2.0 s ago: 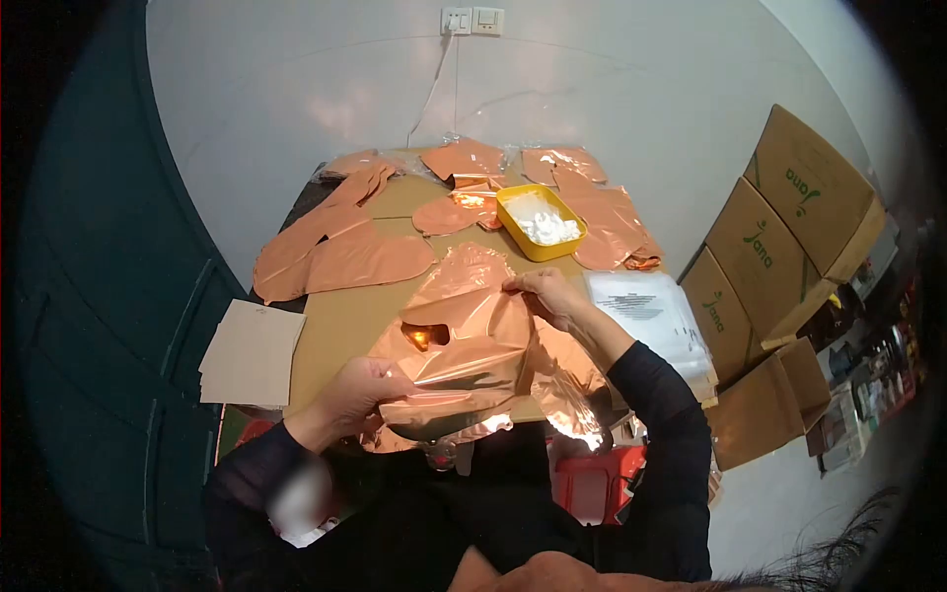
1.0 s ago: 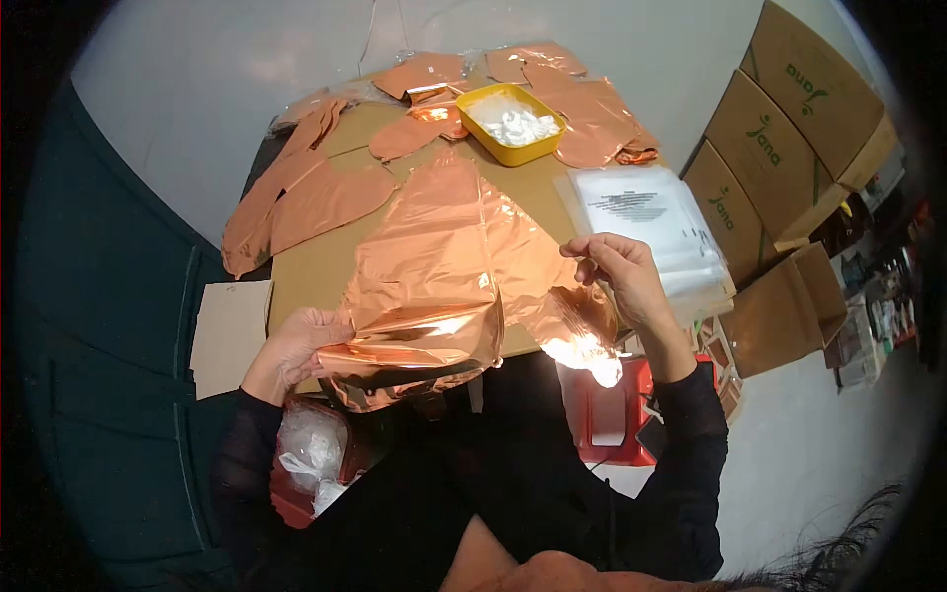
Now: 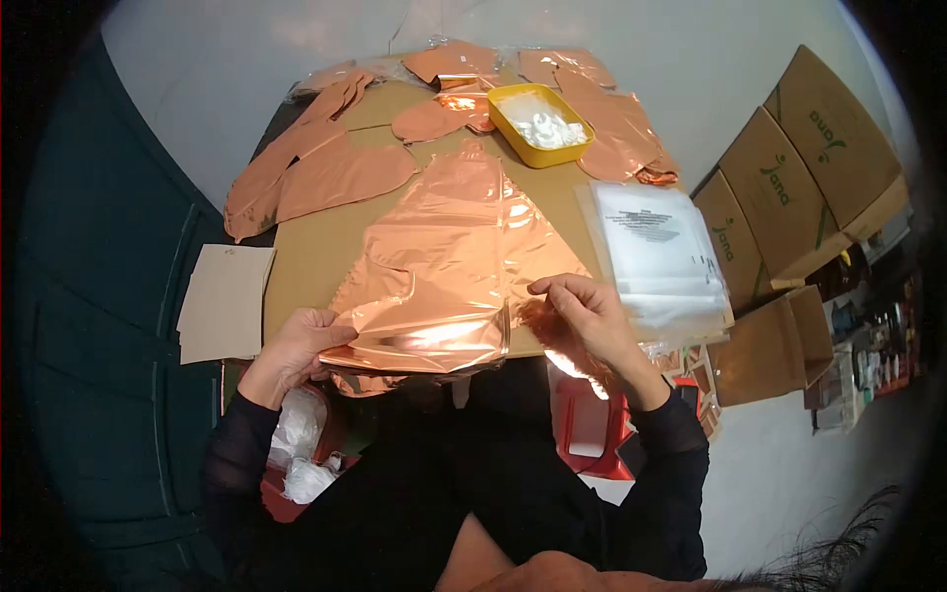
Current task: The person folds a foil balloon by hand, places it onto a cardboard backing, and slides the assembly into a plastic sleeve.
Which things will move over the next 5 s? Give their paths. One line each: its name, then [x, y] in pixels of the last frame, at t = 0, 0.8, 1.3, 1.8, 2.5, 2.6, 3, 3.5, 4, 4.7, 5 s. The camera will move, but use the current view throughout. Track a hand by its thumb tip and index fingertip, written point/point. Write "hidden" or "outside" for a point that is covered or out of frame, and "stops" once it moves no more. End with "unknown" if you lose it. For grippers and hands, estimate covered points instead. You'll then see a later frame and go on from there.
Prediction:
rose-gold foil balloon: [456, 271] [444, 275] [448, 276] [439, 287] [443, 286] [441, 284] [446, 286] [454, 282] [463, 275] stops
left hand: [351, 332]/[354, 336] [349, 338]/[353, 340] [357, 329]/[355, 339] [289, 366]/[302, 380] [350, 377]/[348, 389] [345, 378]/[342, 393] [343, 372]/[339, 369] [365, 368]/[358, 359] [404, 369]/[399, 349] [413, 354]/[428, 317] [427, 364]/[434, 301]
right hand: [552, 288]/[535, 291] [502, 307]/[499, 287] [455, 324]/[461, 265] [448, 343]/[449, 278] [445, 347]/[451, 276] [445, 347]/[450, 276] [444, 347]/[451, 276] [446, 348]/[451, 276] [445, 350]/[453, 275] [464, 351]/[449, 275] [463, 350]/[449, 274]

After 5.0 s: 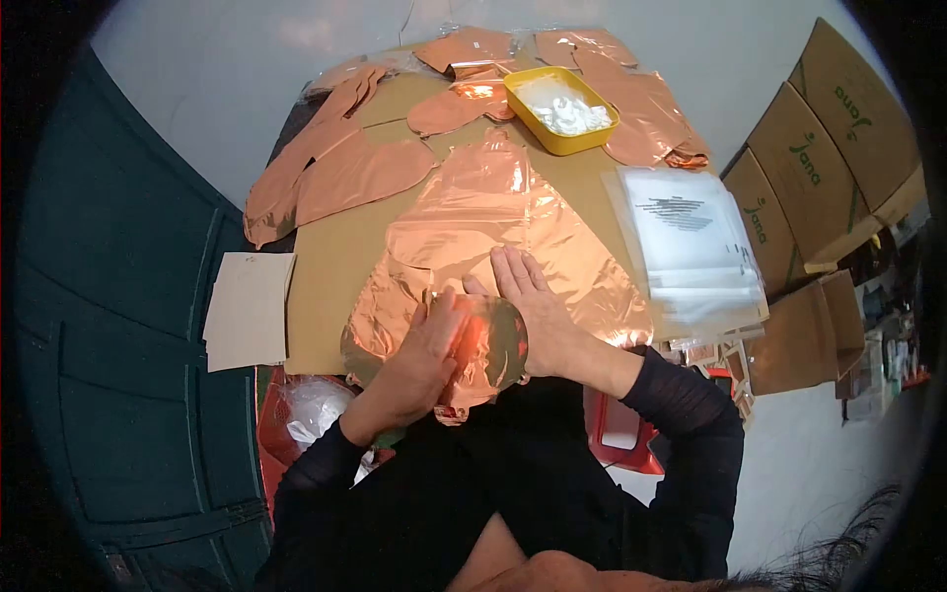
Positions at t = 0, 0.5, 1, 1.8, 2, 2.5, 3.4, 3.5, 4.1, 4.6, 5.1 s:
left hand: [451, 368]/[455, 304] [465, 402]/[445, 322] [488, 381]/[461, 317] [512, 410]/[469, 320] [513, 411]/[471, 321] [379, 308]/[363, 291] [361, 301]/[362, 300] [361, 301]/[361, 300] [381, 265]/[374, 257] [370, 293]/[349, 300] [365, 298]/[357, 310]
right hand: [489, 351]/[472, 274] [488, 350]/[471, 275] [483, 352]/[471, 278] [516, 288]/[518, 241] [472, 335]/[478, 266] [473, 339]/[477, 272] stops

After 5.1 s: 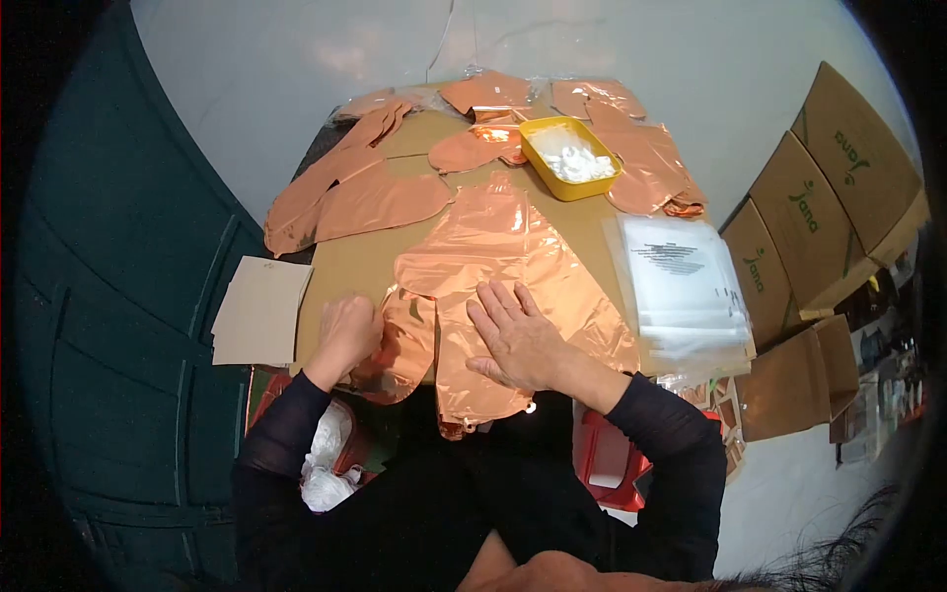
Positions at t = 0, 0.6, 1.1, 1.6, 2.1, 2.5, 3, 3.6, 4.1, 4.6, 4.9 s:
rose-gold foil balloon: [493, 302] [495, 301] [499, 300] [498, 300] [502, 299] [501, 301] [509, 302] [518, 299] [516, 298] stops
left hand: [375, 314]/[367, 325] [383, 300]/[372, 304] [407, 277]/[398, 281] [421, 246]/[406, 262] [457, 251]/[455, 237] [396, 291]/[394, 291] [416, 299]/[397, 302] [470, 301]/[467, 313] [453, 289]/[458, 241] [465, 296]/[467, 245] [468, 300]/[467, 244]

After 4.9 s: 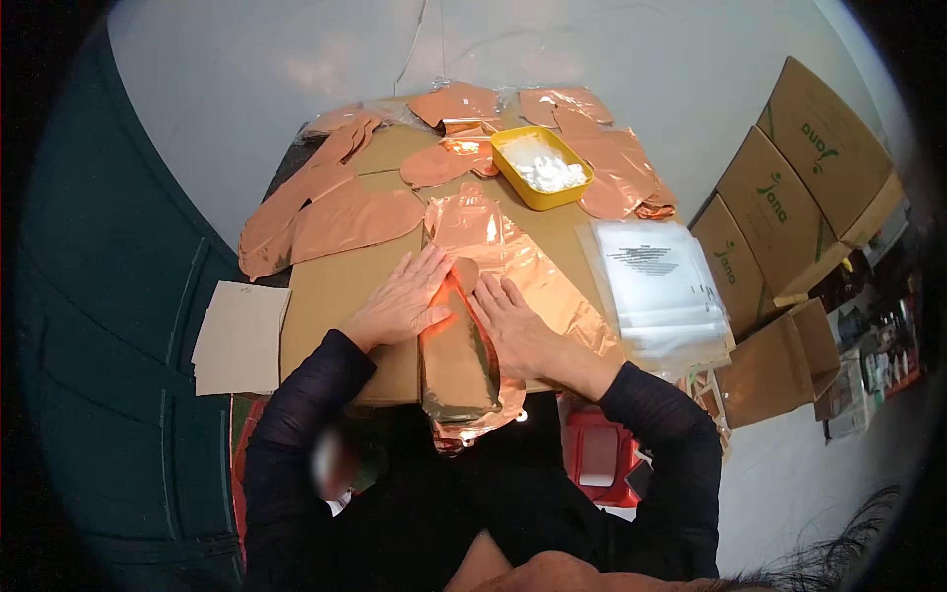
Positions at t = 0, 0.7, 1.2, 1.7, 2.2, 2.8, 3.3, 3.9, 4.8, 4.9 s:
rose-gold foil balloon: [491, 308] [489, 306] [488, 315] [492, 318] [495, 319] [511, 317] [489, 314] stops
left hand: [452, 315]/[446, 259] [451, 317]/[449, 263] [454, 335]/[452, 266] [451, 344]/[455, 269] [449, 347]/[456, 268] [468, 345]/[472, 267] [464, 340]/[473, 264] [462, 336]/[472, 263] [447, 324]/[470, 266] [447, 317]/[470, 264]
right hand: [481, 350]/[474, 298] [483, 354]/[471, 302] [503, 330]/[498, 296] [497, 437]/[489, 407] [632, 398]/[595, 406] [652, 373]/[629, 373] [509, 408]/[496, 377] [525, 299]/[538, 263] [516, 341]/[499, 292] [514, 343]/[496, 294]

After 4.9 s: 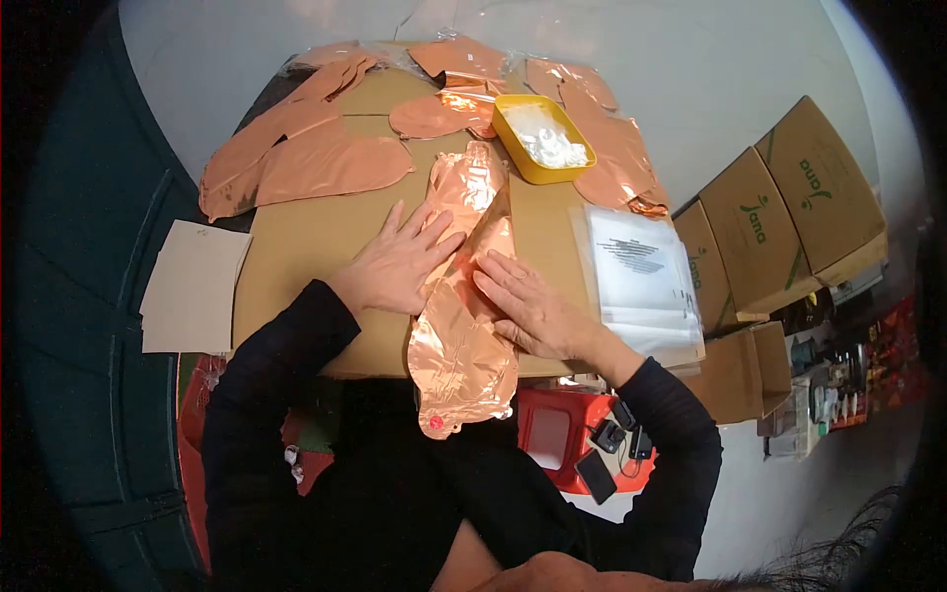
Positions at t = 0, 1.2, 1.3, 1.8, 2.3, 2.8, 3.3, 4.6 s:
rose-gold foil balloon: [466, 287] [465, 286] [465, 286] [465, 291] [468, 292] [469, 292] [472, 285] [462, 249]
left hand: [423, 286]/[456, 231] [425, 293]/[456, 234] [422, 291]/[457, 234] [407, 282]/[436, 246] [399, 308]/[439, 296] [407, 311]/[437, 293] [423, 315]/[438, 300] [411, 288]/[412, 296]
right hand: [495, 325]/[483, 269] [489, 347]/[478, 285] [491, 353]/[475, 293] [491, 355]/[474, 297] [506, 371]/[492, 296] [486, 383]/[468, 351] [493, 372]/[475, 337] [495, 306]/[501, 311]

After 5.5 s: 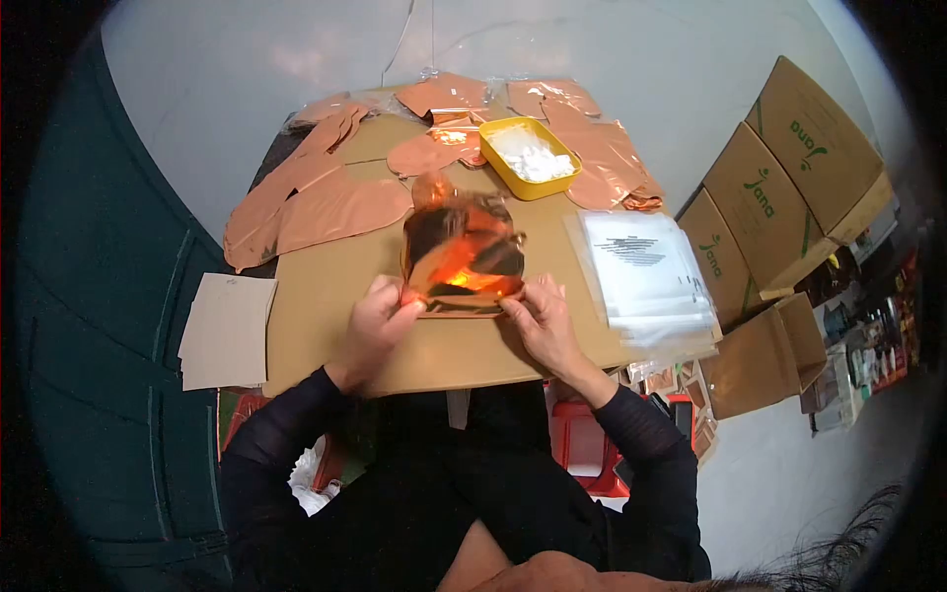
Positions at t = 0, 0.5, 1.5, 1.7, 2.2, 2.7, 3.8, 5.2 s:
rose-gold foil balloon: [463, 259] [453, 294] [443, 266] [439, 270] [431, 266] [428, 265] [484, 370] [449, 402]
left hand: [415, 309]/[416, 307] [417, 347]/[416, 334] [412, 292]/[403, 306] [405, 292]/[402, 296] [454, 321]/[438, 261] [451, 328]/[430, 270] [480, 451]/[479, 390] [410, 419]/[427, 415]
right hand: [507, 305]/[510, 302] [511, 342]/[513, 334] [496, 296]/[507, 260] [489, 294]/[498, 257] [481, 292]/[489, 251] [463, 322]/[473, 267] [513, 396]/[497, 401] [494, 427]/[482, 422]

